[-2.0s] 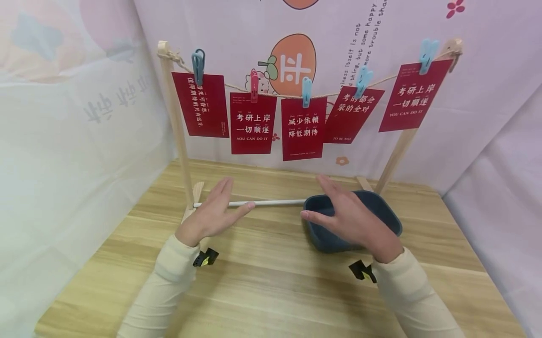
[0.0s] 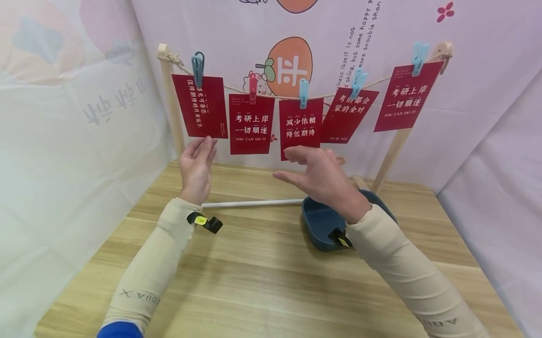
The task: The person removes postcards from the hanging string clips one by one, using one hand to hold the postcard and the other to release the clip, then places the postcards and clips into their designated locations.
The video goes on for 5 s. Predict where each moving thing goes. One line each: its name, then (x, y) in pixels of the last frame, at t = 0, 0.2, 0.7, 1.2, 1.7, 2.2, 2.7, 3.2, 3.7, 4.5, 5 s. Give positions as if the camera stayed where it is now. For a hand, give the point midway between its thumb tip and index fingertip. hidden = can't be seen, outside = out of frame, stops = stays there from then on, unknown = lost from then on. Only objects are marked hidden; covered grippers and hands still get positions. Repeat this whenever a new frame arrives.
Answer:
right hand: (285, 165) (282, 163) (274, 153) (259, 136) (245, 119) (229, 103) (216, 82) (208, 66) (201, 63) (198, 64) (202, 50)

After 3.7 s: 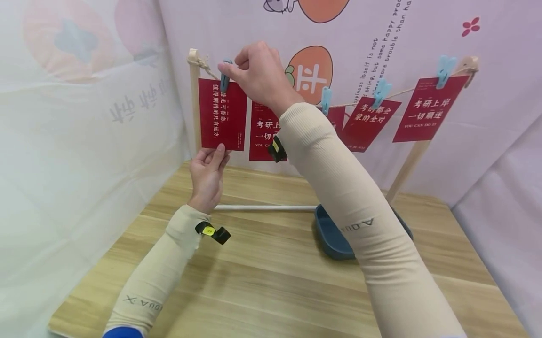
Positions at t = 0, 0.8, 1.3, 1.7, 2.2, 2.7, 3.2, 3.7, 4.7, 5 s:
red postcard with sideways text: (223, 115) (223, 115) (224, 115) (223, 116) (222, 119) (222, 121) (223, 126) (225, 132) (224, 152) (222, 160)
dark blue clip: (225, 76) (224, 75) (227, 71) (233, 62) (238, 60) (243, 66) (258, 74) (271, 83) (293, 138) (300, 151)
left hand: (225, 145) (227, 144) (227, 145) (225, 147) (222, 148) (218, 148) (214, 150) (212, 152) (205, 162) (205, 168)
right hand: (229, 68) (226, 69) (231, 56) (237, 49) (240, 54) (245, 60) (261, 69) (275, 76) (296, 133) (303, 149)

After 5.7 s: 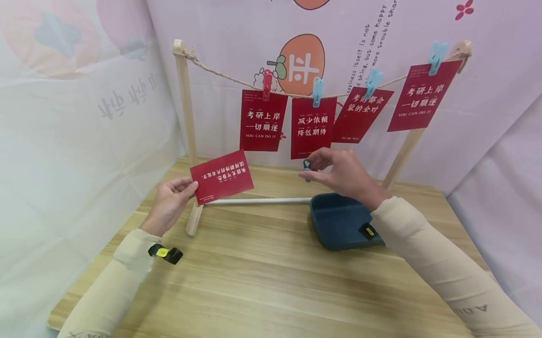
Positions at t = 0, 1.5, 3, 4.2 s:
red postcard with sideways text: (222, 177) (231, 211) (226, 220) (226, 225)
dark blue clip: (307, 170) (321, 203) (321, 212) (321, 218)
left hand: (203, 182) (215, 209) (212, 217) (208, 221)
right hand: (311, 169) (326, 206) (327, 219) (326, 221)

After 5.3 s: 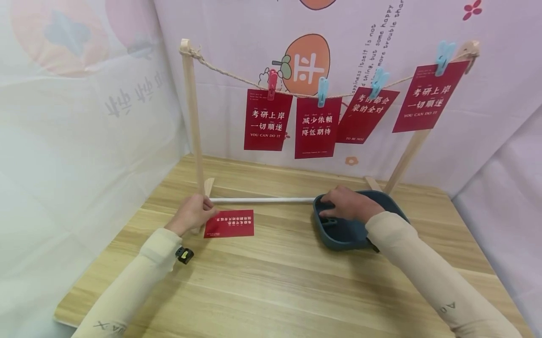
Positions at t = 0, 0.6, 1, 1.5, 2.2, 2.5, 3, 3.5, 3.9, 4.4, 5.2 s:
left hand: (221, 211) (222, 206) (226, 198) (230, 192) (234, 184) (238, 182) (242, 176) (246, 166) (250, 160) (252, 148) (255, 142)
right hand: (326, 212) (322, 202) (317, 195) (313, 189) (313, 183) (313, 181) (312, 176) (310, 168) (308, 159) (306, 150) (302, 138)

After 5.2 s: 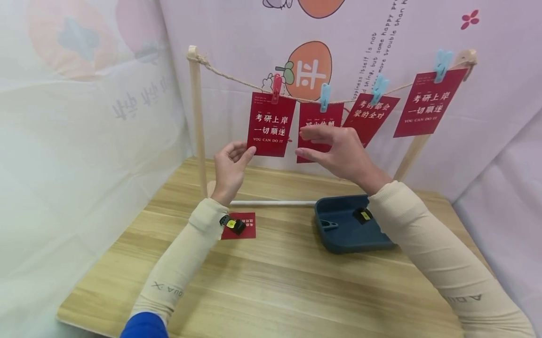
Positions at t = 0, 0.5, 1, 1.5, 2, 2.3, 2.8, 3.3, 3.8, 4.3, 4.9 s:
pinkish-red clip: (276, 88) (276, 88) (276, 88) (276, 88) (276, 88) (276, 88) (276, 86) (275, 86) (277, 81) (281, 73) (286, 83)
right hand: (304, 142) (300, 120) (295, 101) (292, 87) (287, 80) (283, 76) (276, 71) (277, 74) (281, 64) (285, 57) (286, 70)

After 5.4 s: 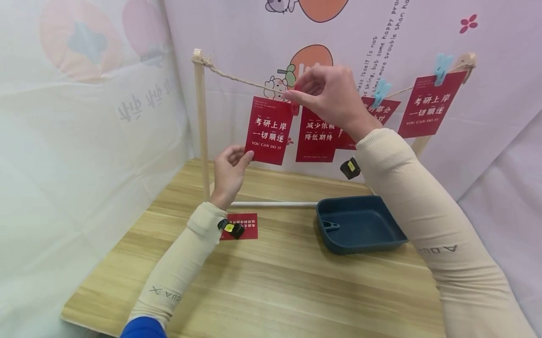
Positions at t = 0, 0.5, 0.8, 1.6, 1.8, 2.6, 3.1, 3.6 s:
red YOU CAN DO IT postcard: (269, 131) (270, 134) (271, 137) (273, 146) (274, 149) (274, 157) (275, 165) (276, 174)
pinkish-red clip: (296, 102) (305, 120) (312, 129) (324, 149) (328, 154) (337, 175) (340, 184) (342, 195)
left hand: (257, 150) (256, 151) (255, 150) (255, 154) (255, 155) (256, 159) (256, 164) (257, 171)
right hand: (295, 90) (305, 109) (312, 117) (325, 142) (326, 147) (334, 173) (334, 186) (336, 197)

